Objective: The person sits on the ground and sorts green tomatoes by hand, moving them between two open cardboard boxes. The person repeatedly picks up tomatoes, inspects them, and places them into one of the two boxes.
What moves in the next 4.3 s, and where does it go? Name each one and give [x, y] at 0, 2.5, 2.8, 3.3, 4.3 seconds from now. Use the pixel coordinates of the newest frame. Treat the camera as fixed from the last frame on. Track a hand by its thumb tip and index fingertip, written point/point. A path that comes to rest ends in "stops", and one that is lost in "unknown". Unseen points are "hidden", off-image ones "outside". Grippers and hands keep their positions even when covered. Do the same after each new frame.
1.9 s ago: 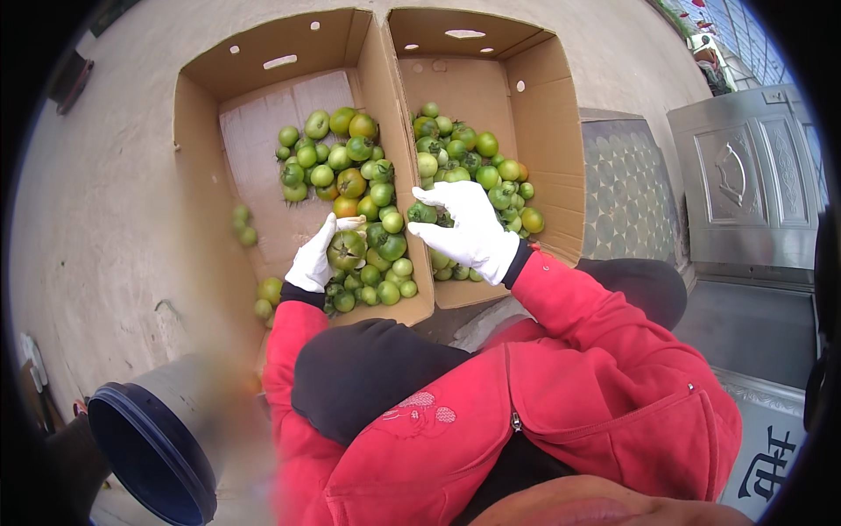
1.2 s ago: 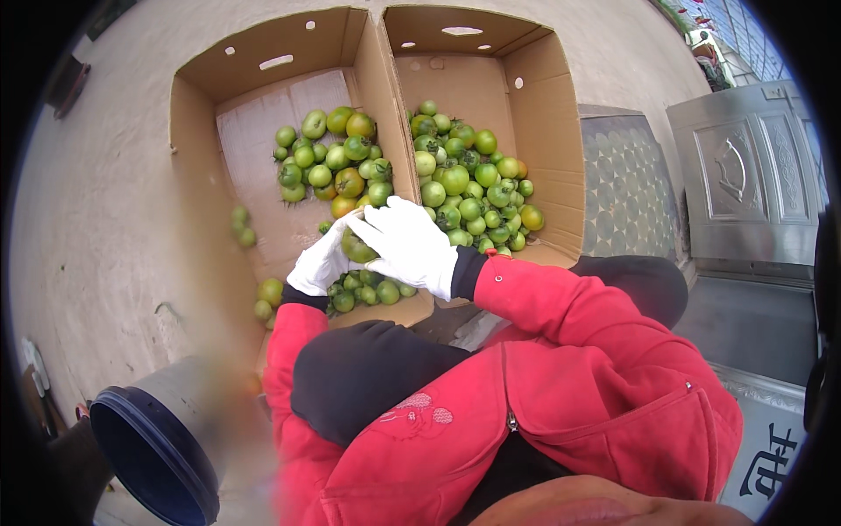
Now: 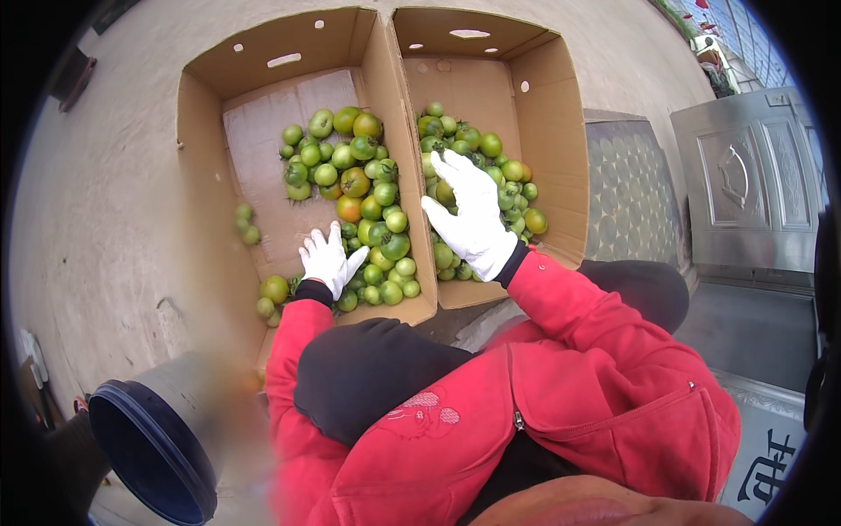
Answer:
left hand: [362, 252]/[330, 223] [365, 271]/[346, 232] [368, 258]/[352, 238] [321, 212]/[344, 211] [326, 202]/[356, 197]
right hand: [426, 203]/[433, 157] [439, 180]/[450, 142] [416, 209]/[415, 171] [371, 259]/[362, 226] [451, 185]/[469, 143]

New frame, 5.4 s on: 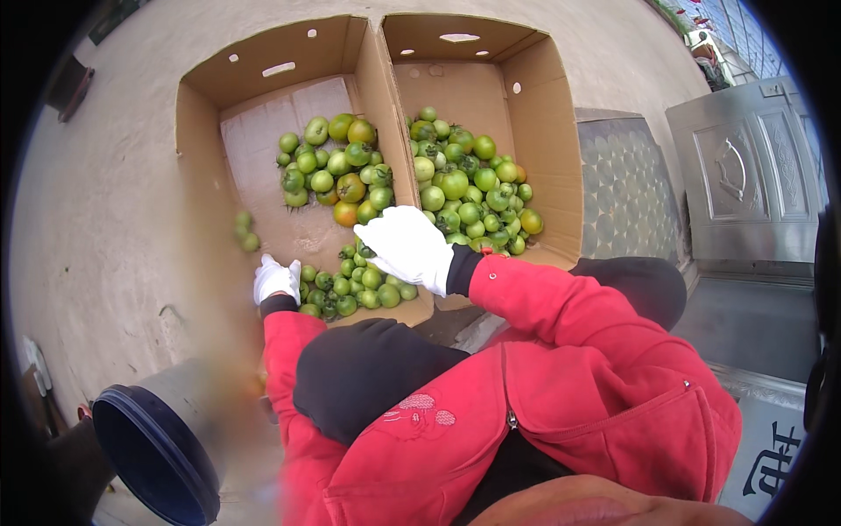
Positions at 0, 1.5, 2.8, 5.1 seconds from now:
left hand: [295, 263]/[268, 263] [330, 261]/[306, 260] [294, 237]/[262, 225] [344, 211]/[363, 209]
right hand: [373, 260]/[363, 234] [425, 196]/[436, 161] [376, 254]/[358, 217] [424, 200]/[419, 162]

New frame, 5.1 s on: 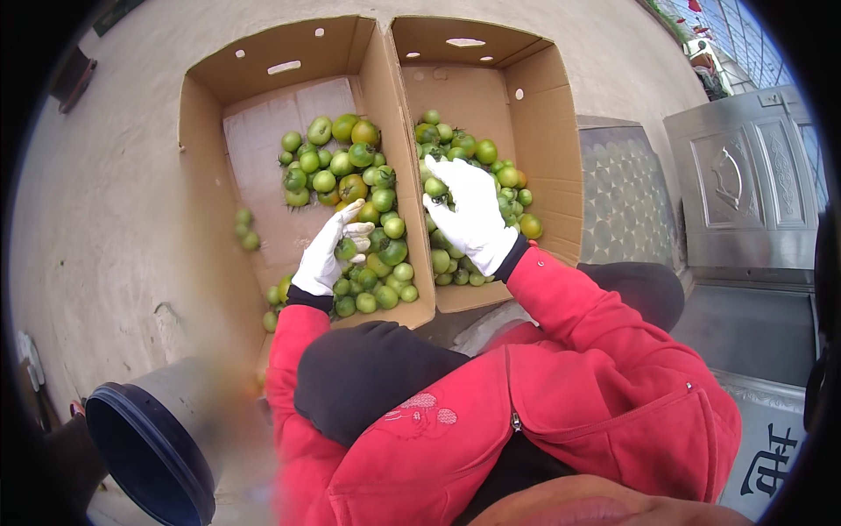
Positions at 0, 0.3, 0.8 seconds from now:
small green tomato: [346, 249] [352, 238] [368, 251]
left hand: [347, 211]/[364, 210] [327, 212]/[353, 199] [354, 239]/[372, 211]
right hand: [428, 202]/[424, 164] [386, 239]/[372, 209] [373, 264]/[368, 239]

